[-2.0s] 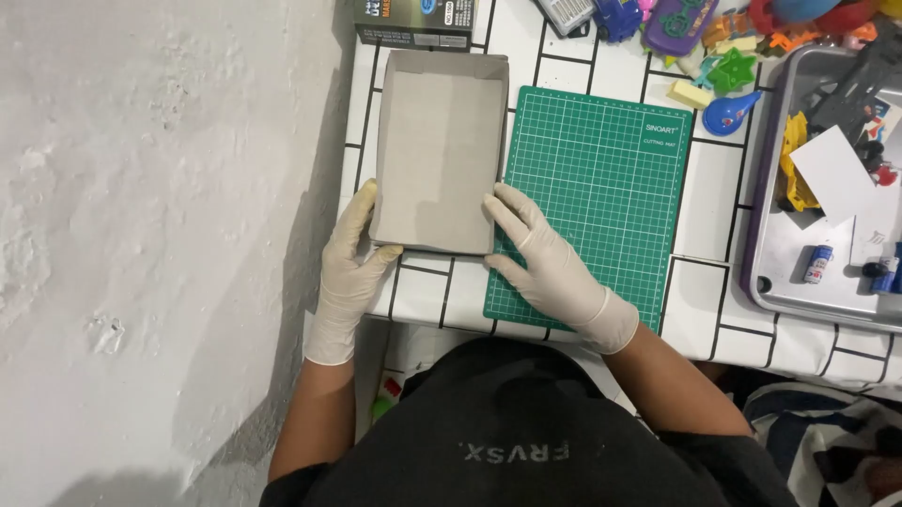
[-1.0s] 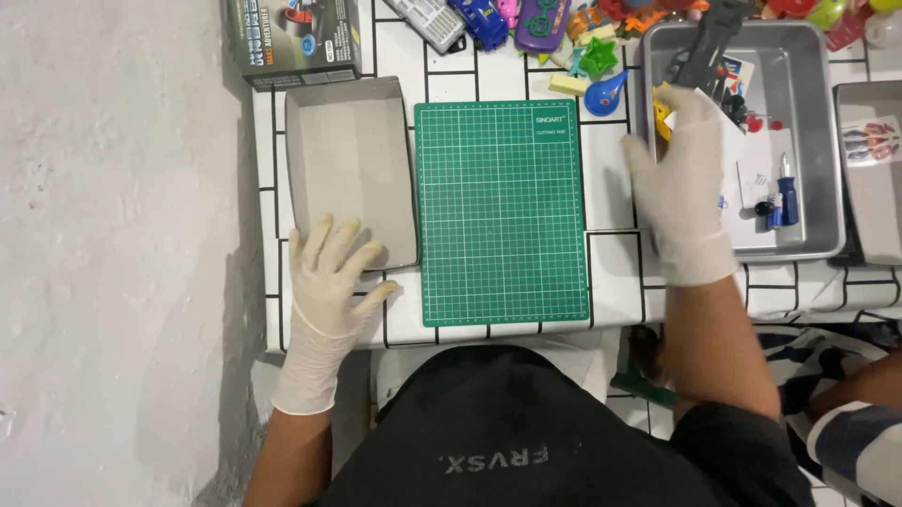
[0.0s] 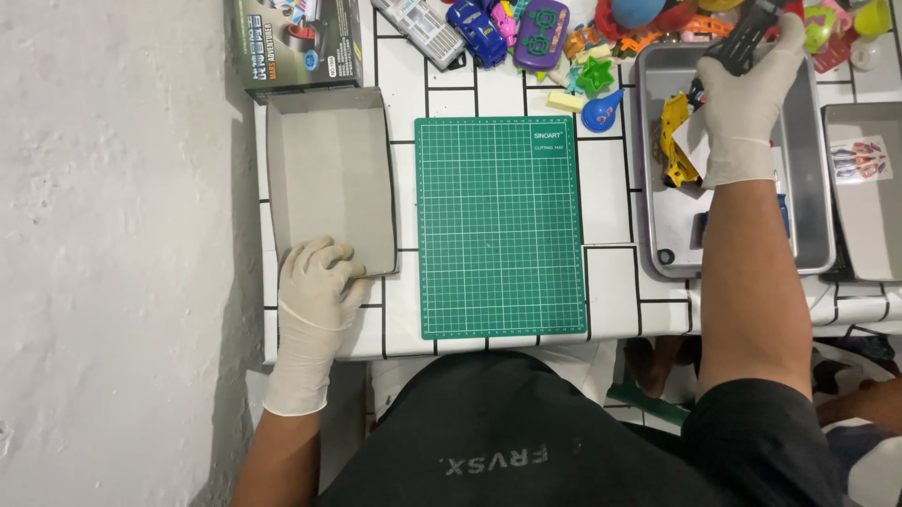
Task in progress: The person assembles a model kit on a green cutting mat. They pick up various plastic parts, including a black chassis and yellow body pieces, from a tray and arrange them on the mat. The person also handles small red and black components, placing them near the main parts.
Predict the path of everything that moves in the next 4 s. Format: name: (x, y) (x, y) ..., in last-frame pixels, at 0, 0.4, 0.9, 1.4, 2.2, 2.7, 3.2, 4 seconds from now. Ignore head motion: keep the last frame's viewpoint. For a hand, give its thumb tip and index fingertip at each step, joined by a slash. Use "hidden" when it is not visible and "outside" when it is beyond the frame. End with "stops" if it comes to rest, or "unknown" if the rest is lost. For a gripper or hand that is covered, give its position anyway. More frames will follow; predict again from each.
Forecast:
gray cardboard box tray: (331, 183) (317, 180) (304, 178) stops
black model car chassis: (747, 31) (790, 34) (578, 157) (494, 212) (490, 212) (491, 210) (494, 208) (499, 202)
left hand: (366, 275)/(361, 276) (344, 270)/(347, 272) (384, 269)/(367, 223) (484, 271)/(477, 207) (482, 268)/(475, 209) (483, 264)/(475, 207) (494, 268)/(476, 204) (490, 250)/(473, 198)
right hand: (711, 61)/(781, 13) (749, 67)/(843, 4) (587, 181)/(586, 137) (511, 251)/(527, 194) (505, 276)/(514, 209) (505, 271)/(515, 208) (507, 272)/(524, 200) (777, 149)/(842, 125)

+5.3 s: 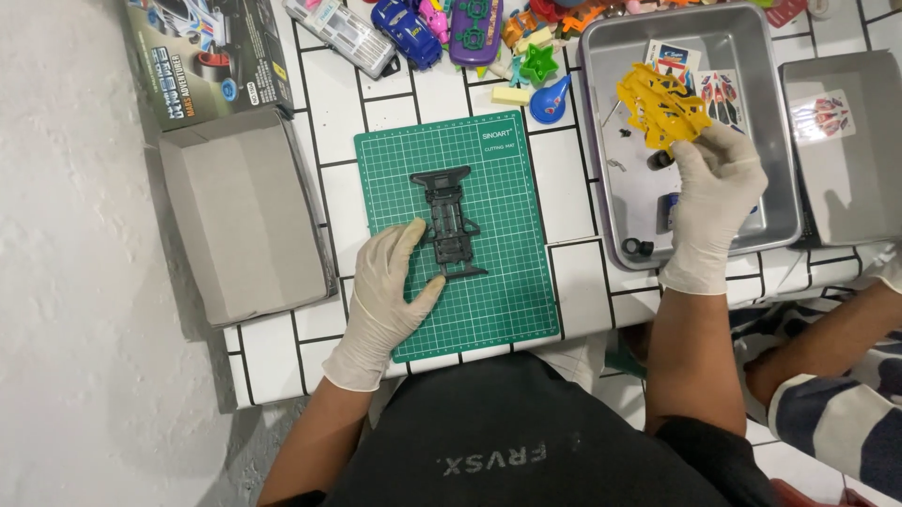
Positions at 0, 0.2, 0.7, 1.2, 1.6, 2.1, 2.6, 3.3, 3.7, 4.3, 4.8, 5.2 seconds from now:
yellow car body shell: (662, 106) (666, 108) (564, 155) (498, 197) (496, 201) (496, 199) (493, 216) stops
small yellow plastic wing piece: hidden hidden (659, 127) (659, 127) (659, 127) (659, 127) (659, 127) (659, 127) (653, 137) (520, 186) (512, 184) (509, 190)
left hand: (443, 273)/(422, 224) (444, 273)/(421, 224) (447, 278)/(422, 225) (451, 280)/(424, 225) (452, 281)/(428, 229) (454, 284)/(430, 233) (454, 284)/(430, 233) (455, 288)/(431, 233) (446, 280)/(422, 231) stops
right hand: (674, 144)/(701, 122) (689, 147)/(710, 130) (583, 194)/(603, 170) (518, 241)/(514, 207) (506, 246)/(501, 214) (506, 242)/(499, 212) (504, 260)/(497, 231) (577, 202)/(580, 174) (672, 124)/(667, 123) (524, 203)/(525, 200) (521, 209)/(516, 194) (527, 213)/(517, 201)

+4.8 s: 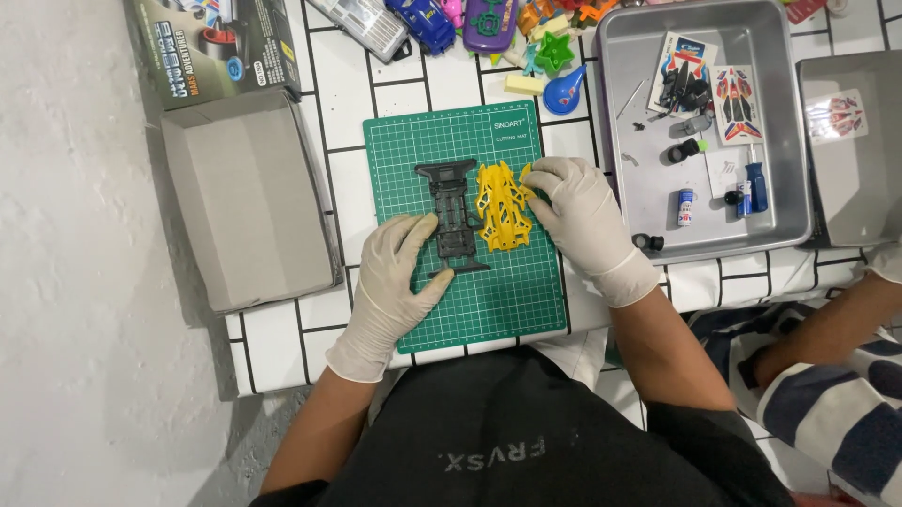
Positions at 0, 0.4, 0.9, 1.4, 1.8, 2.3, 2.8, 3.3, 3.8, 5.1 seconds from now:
right hand: (532, 200)/(527, 184) (537, 204)/(527, 191) (633, 172)/(635, 163) (749, 136)/(751, 113) (708, 148)/(696, 142) (708, 100)/(687, 96) (727, 107)/(706, 103) (721, 102)/(713, 113) (706, 108)/(693, 105) (686, 118)/(681, 118)

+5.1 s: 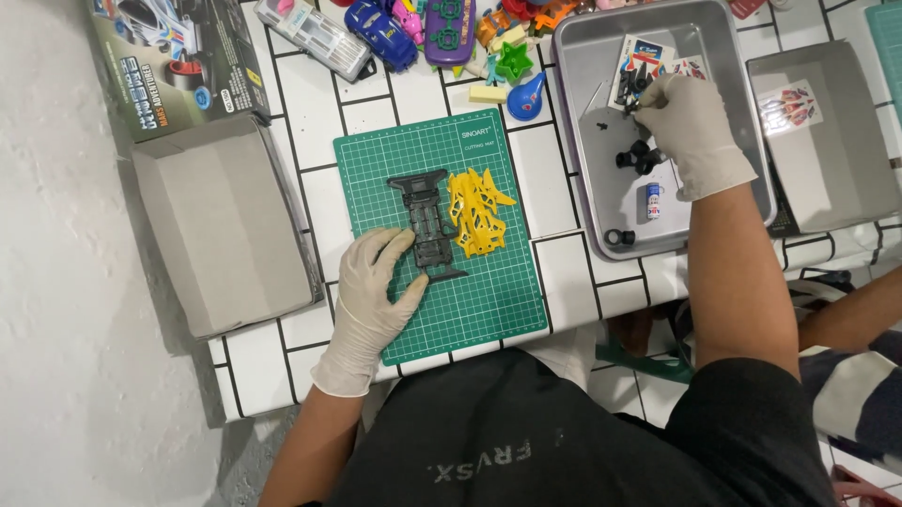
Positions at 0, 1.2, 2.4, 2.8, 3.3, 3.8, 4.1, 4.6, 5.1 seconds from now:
small silver metal contact: hidden (634, 120) (461, 286) stops
left hand: (425, 273)/(410, 235) (425, 273)/(411, 237) (445, 293)/(417, 235) (454, 314)/(435, 244) (457, 310)/(441, 246) (430, 295)/(410, 235) (411, 285)/(403, 243) stops
right hand: (646, 114)/(640, 114) (647, 129)/(644, 125) (474, 285)/(470, 281) (467, 292)/(465, 287) (472, 292)/(468, 286) (581, 214)/(573, 204) (688, 106)/(672, 93) (689, 87)/(679, 84) (681, 119)/(672, 113)

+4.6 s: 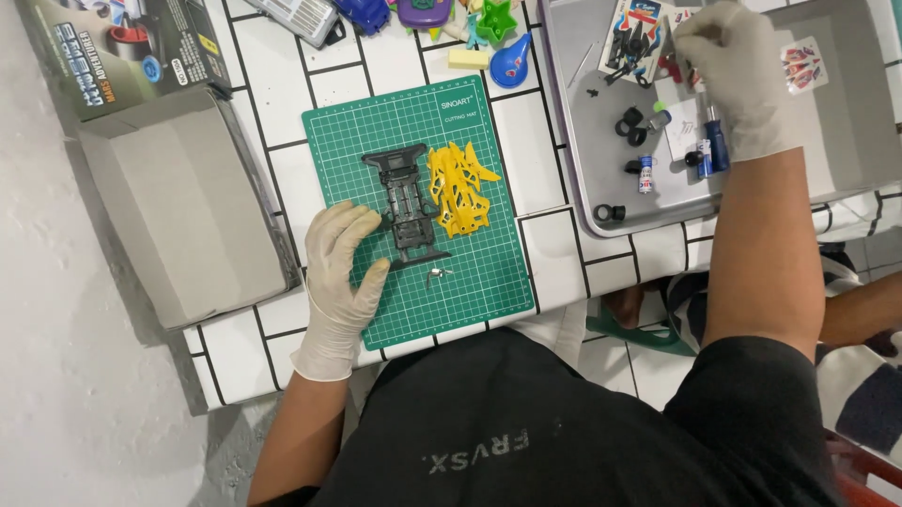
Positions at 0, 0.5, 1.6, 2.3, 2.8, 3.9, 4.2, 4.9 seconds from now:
white-backed red and black sticker sheet: (682, 28) (684, 33) (695, 7) (680, 11) (719, 8) (715, 12) (710, 15) (720, 3)
right hand: (684, 46)/(674, 42) (675, 82)/(665, 76) (728, 28)/(718, 13) (692, 64)/(683, 38) (772, 0)/outside (767, 35)/(748, 14) (768, 33)/(748, 15) (784, 10)/outside

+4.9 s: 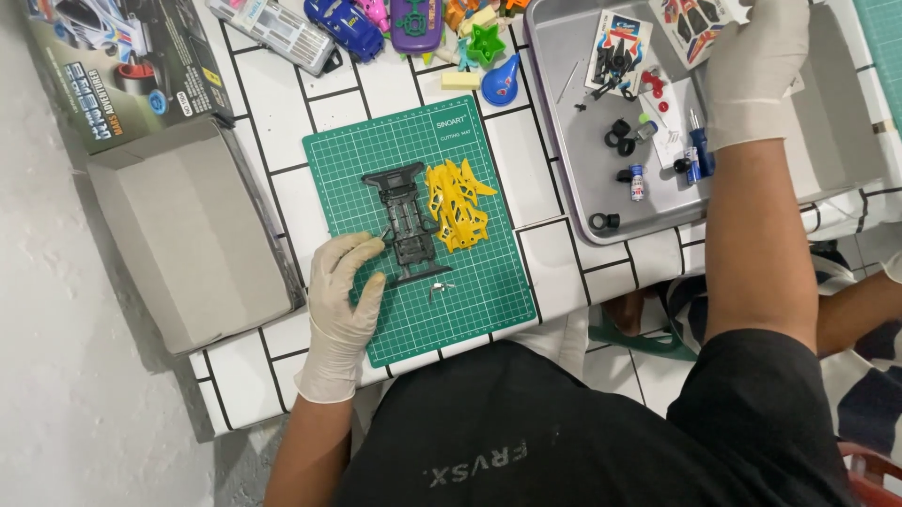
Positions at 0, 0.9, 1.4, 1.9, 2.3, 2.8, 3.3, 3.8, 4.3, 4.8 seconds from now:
right hand: (754, 28)/(751, 13) (686, 73)/(668, 78) (685, 78)/(661, 79) (670, 79)/(664, 84) (670, 76)/(664, 80) (667, 75)/(669, 79) (669, 68)/(672, 77) (686, 73)/(665, 82) stops

